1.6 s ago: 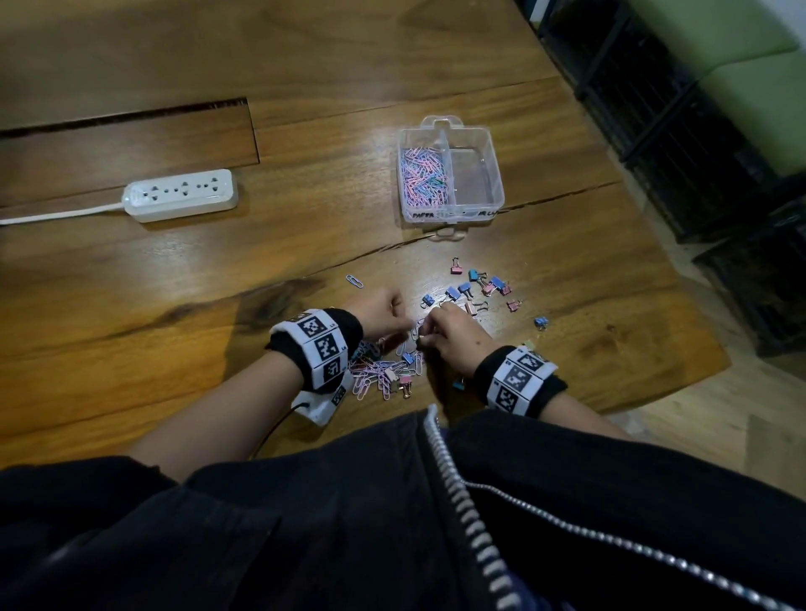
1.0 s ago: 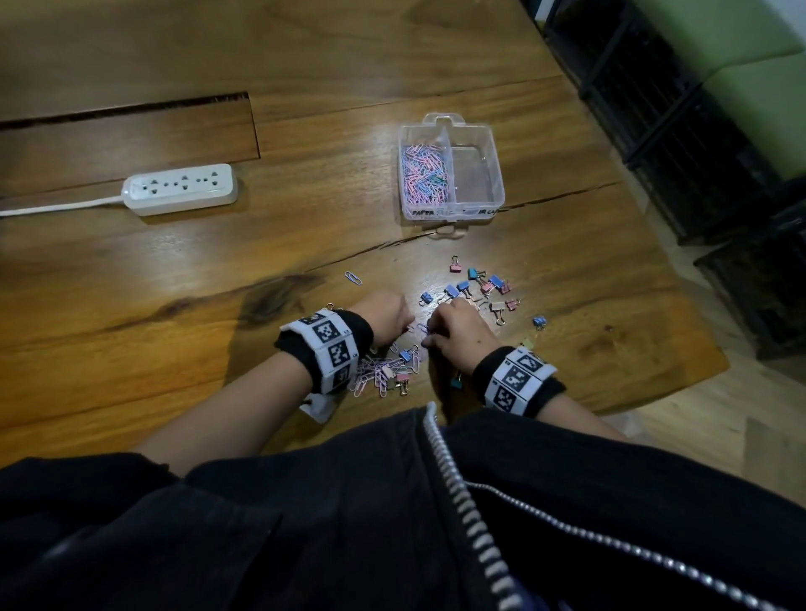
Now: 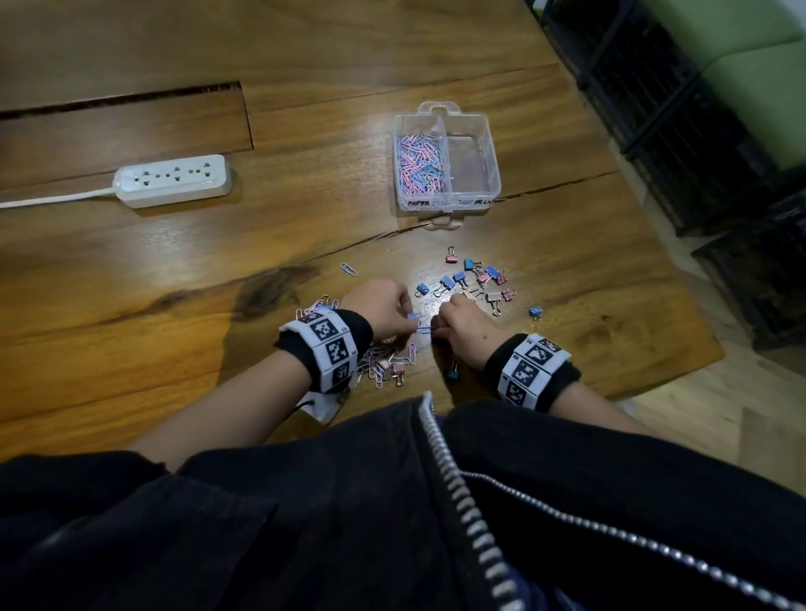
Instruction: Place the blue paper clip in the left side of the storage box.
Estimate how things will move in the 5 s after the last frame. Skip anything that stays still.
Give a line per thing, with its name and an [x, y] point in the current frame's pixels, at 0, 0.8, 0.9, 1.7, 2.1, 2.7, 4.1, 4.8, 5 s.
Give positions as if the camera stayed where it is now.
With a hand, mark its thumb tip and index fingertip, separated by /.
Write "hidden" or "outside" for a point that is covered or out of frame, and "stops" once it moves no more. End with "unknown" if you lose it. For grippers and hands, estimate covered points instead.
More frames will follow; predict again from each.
bunch of pastel paper clips: [378, 363] [378, 363] [378, 363] [378, 363] [378, 363] hidden [360, 346] [340, 339] [340, 337]
pale pink binder clip: [384, 363] [384, 363] [384, 363] [394, 338] [399, 326] [403, 320] stops
pink binder clip: [398, 369] [398, 369] [398, 369] [398, 369] [398, 369] [404, 363] hidden [458, 323] [458, 323]
left hand: [419, 322]/[408, 316] [400, 326]/[383, 316] [401, 307]/[390, 318] [391, 371]/[380, 345] [401, 334]/[399, 316] [405, 356]/[399, 346] [370, 362]/[372, 325] [336, 281]/[334, 296] [322, 292]/[319, 301]
right hand: [429, 325]/[436, 322] [416, 333]/[423, 328] [419, 330]/[424, 329] [415, 345]/[421, 334] [428, 332]/[431, 333] [401, 367]/[424, 347] [414, 336]/[415, 339] [370, 356]/[388, 341] [367, 357]/[373, 330]

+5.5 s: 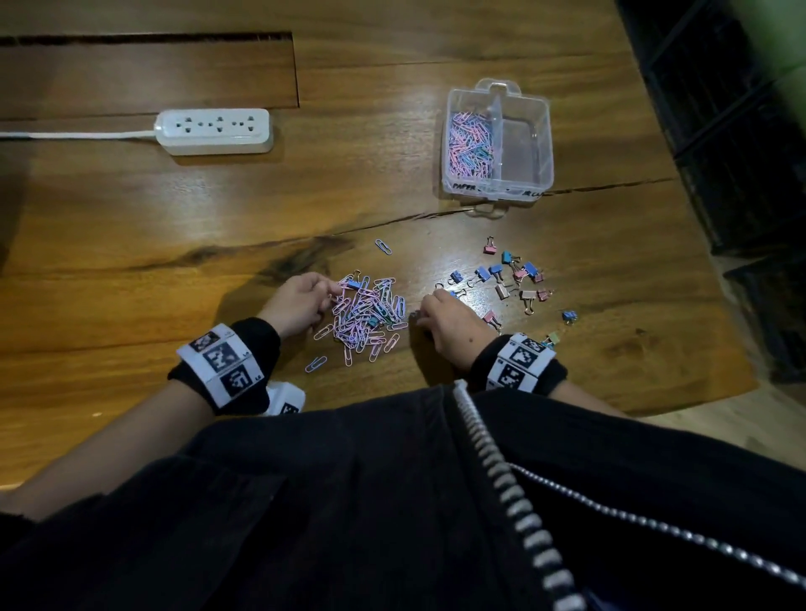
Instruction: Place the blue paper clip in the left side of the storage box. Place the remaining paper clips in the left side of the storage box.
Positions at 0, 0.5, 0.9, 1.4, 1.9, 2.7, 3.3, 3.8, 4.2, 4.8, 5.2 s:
bunch of pastel paper clips: [366, 315] [380, 311] [374, 314] [370, 319] [395, 321] [395, 321] [391, 321] [380, 330] [382, 335] [415, 333] [413, 333]
blue binder clip: [353, 283] [353, 283] [353, 283] [353, 283] [353, 283] [353, 283] [353, 283] [354, 285] [395, 283] [454, 264] [454, 264]
left hand: [327, 281]/[344, 299] [378, 328]/[355, 313] [368, 314]/[354, 325] [364, 261]/[352, 278] [469, 130]/[479, 142] [356, 258]/[352, 230] [356, 365]/[334, 297] [358, 291]/[349, 267] [397, 284]/[389, 275] [391, 366]/[421, 301] [384, 330]/[384, 321]
right hand: [418, 314]/[421, 312] [417, 295]/[432, 293] [376, 282]/[392, 271] [390, 292]/[394, 290] [473, 254]/[484, 257] [505, 117]/[505, 127] [438, 216]/[435, 206] [387, 308]/[383, 289] [401, 301]/[404, 300] [483, 308]/[477, 315] [414, 348]/[447, 313]

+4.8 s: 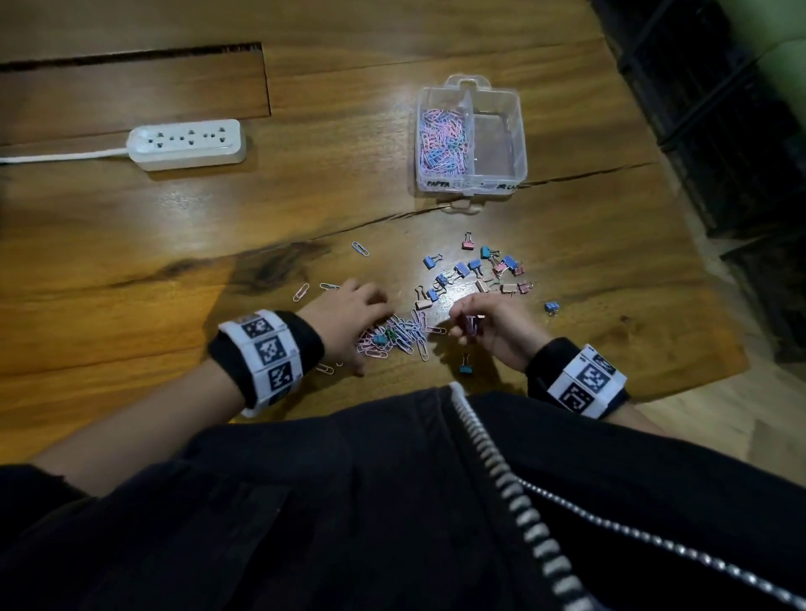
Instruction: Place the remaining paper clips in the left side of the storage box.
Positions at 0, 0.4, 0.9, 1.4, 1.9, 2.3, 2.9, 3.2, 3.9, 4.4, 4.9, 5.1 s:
bunch of pastel paper clips: [395, 334] [394, 333] [383, 334] [400, 328] [403, 332] [413, 332] [364, 338] [364, 338] [362, 337] [380, 334] stops
teal binder clip: [380, 339] [380, 339] [380, 339] [383, 339] [407, 312] [427, 289] [427, 289] [427, 289] [427, 289] [421, 270] [418, 257] [418, 257]
left hand: [372, 368]/[401, 301] [364, 333]/[365, 324] [365, 306]/[377, 309] [394, 355]/[374, 335] [432, 301]/[425, 279] [414, 347]/[415, 314] [380, 280]/[373, 291] [343, 269]/[343, 289] [345, 352]/[320, 338] [329, 281]/[311, 282] [374, 246]/[360, 247] [387, 311]/[363, 308]
right hand: [460, 305]/[453, 312] [395, 349]/[427, 311] [417, 324]/[420, 320] [450, 298]/[453, 308] [456, 312]/[456, 307] [431, 320]/[449, 323] [426, 330]/[429, 323] [441, 308]/[428, 305] [438, 306]/[445, 302] [418, 289]/[423, 287] [402, 344]/[414, 332] [406, 353]/[424, 315]

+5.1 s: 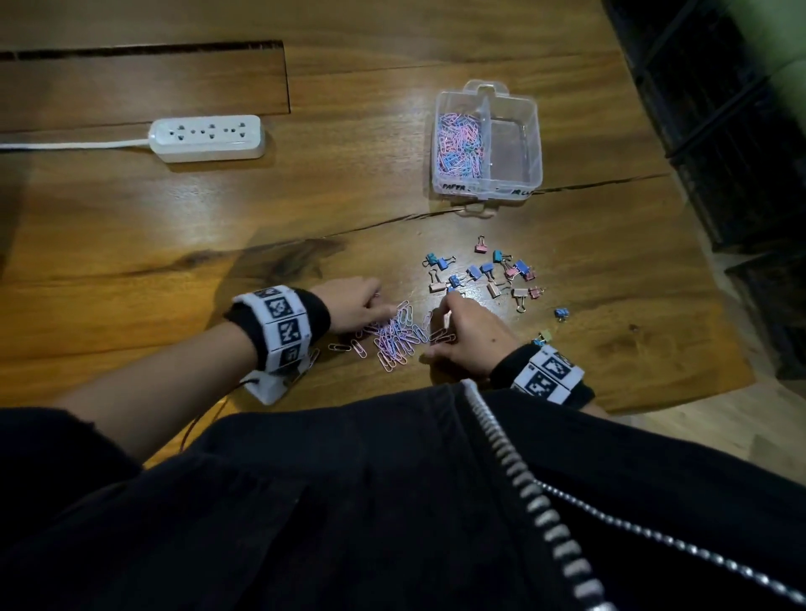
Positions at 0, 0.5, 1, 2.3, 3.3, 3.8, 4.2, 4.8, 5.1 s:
bunch of pastel paper clips: [395, 336] [398, 318] [378, 331] [378, 331] [378, 331] [378, 331] [386, 328] [397, 333] [394, 319]
left hand: [399, 310]/[375, 306] [414, 340]/[391, 300] [390, 294]/[377, 312] [335, 345]/[316, 336] [459, 94]/[473, 131] [392, 256]/[390, 231] [361, 365]/[358, 313] [394, 337]/[394, 312] [389, 318]/[390, 314]
right hand: [417, 352]/[436, 316] [403, 336]/[412, 319] [420, 305]/[431, 313] [439, 327]/[446, 323] [495, 154]/[478, 142] [431, 357]/[414, 302] [417, 359]/[407, 290] [410, 329]/[406, 316] [414, 316]/[411, 312]

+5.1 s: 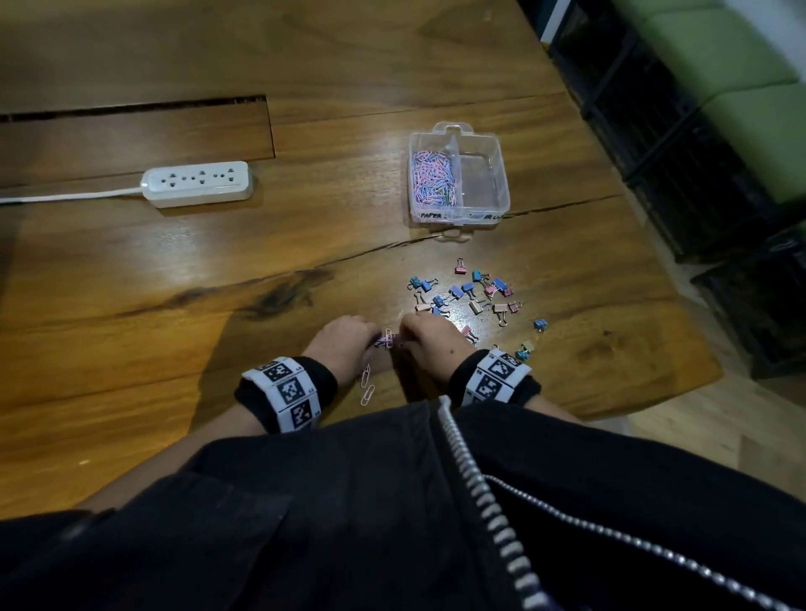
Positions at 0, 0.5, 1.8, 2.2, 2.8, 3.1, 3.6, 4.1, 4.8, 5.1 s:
bunch of pastel paper clips: [384, 340] [360, 314] [375, 362] [346, 336] [339, 341] [335, 344] [328, 348] hidden hidden hidden
small bunch of paper clips: hidden [429, 323] [413, 347] [421, 333] [432, 313] [433, 314] [434, 315] [435, 316] [450, 318] [456, 319]
left hand: [380, 339]/[380, 336] [365, 303]/[378, 311] [379, 367]/[361, 352] [366, 326]/[356, 331] [360, 379]/[342, 364] [358, 371]/[343, 367] [341, 343]/[337, 323] [370, 361]/[356, 366] [407, 307]/[396, 299] [398, 304]/[393, 316]
right hand: [403, 336]/[400, 333] [429, 317]/[416, 317] [404, 367]/[411, 343] [400, 355]/[408, 337] [433, 315]/[421, 323] [426, 321]/[424, 333] [402, 355]/[409, 346] [437, 314]/[430, 317] [416, 360]/[422, 356] [450, 297]/[455, 303]

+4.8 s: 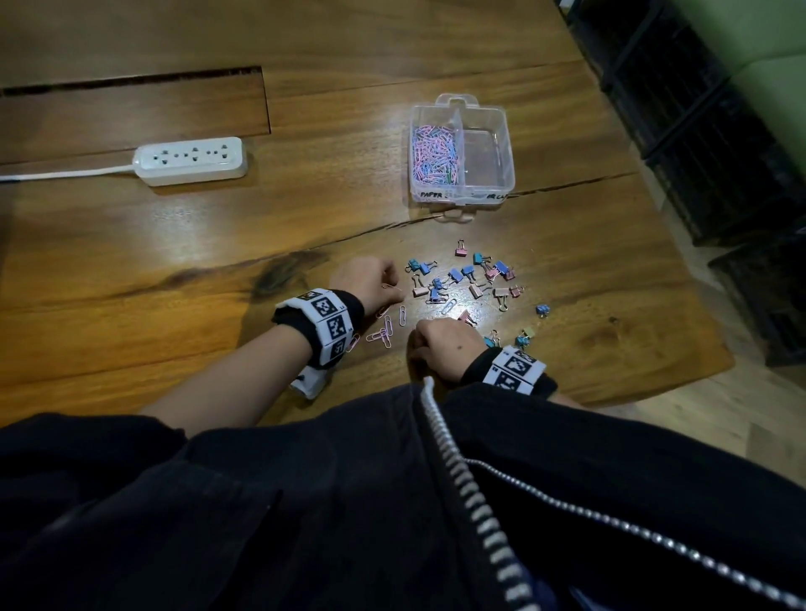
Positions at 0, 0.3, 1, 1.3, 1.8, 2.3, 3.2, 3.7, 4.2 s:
bunch of pastel paper clips: hidden hidden hidden hidden hidden [336, 340] [350, 310] [357, 294] hidden
small bunch of paper clips: [446, 302] [452, 303] [443, 298] [439, 296] [432, 292] hidden hidden hidden hidden
left hand: [403, 290]/[393, 282] [394, 287]/[389, 300] [446, 295]/[441, 289] [426, 276]/[423, 284] [363, 347]/[345, 336] [345, 325]/[342, 326] [378, 329]/[362, 336] [386, 301]/[379, 303] [383, 299]/[377, 309]
right hand: [411, 345]/[418, 340] [447, 281]/[451, 287] [447, 306]/[454, 299] [459, 282]/[469, 289] [438, 295]/[437, 286] [423, 352]/[418, 351] [427, 300]/[412, 308] [393, 318]/[397, 307] [425, 312]/[434, 315]

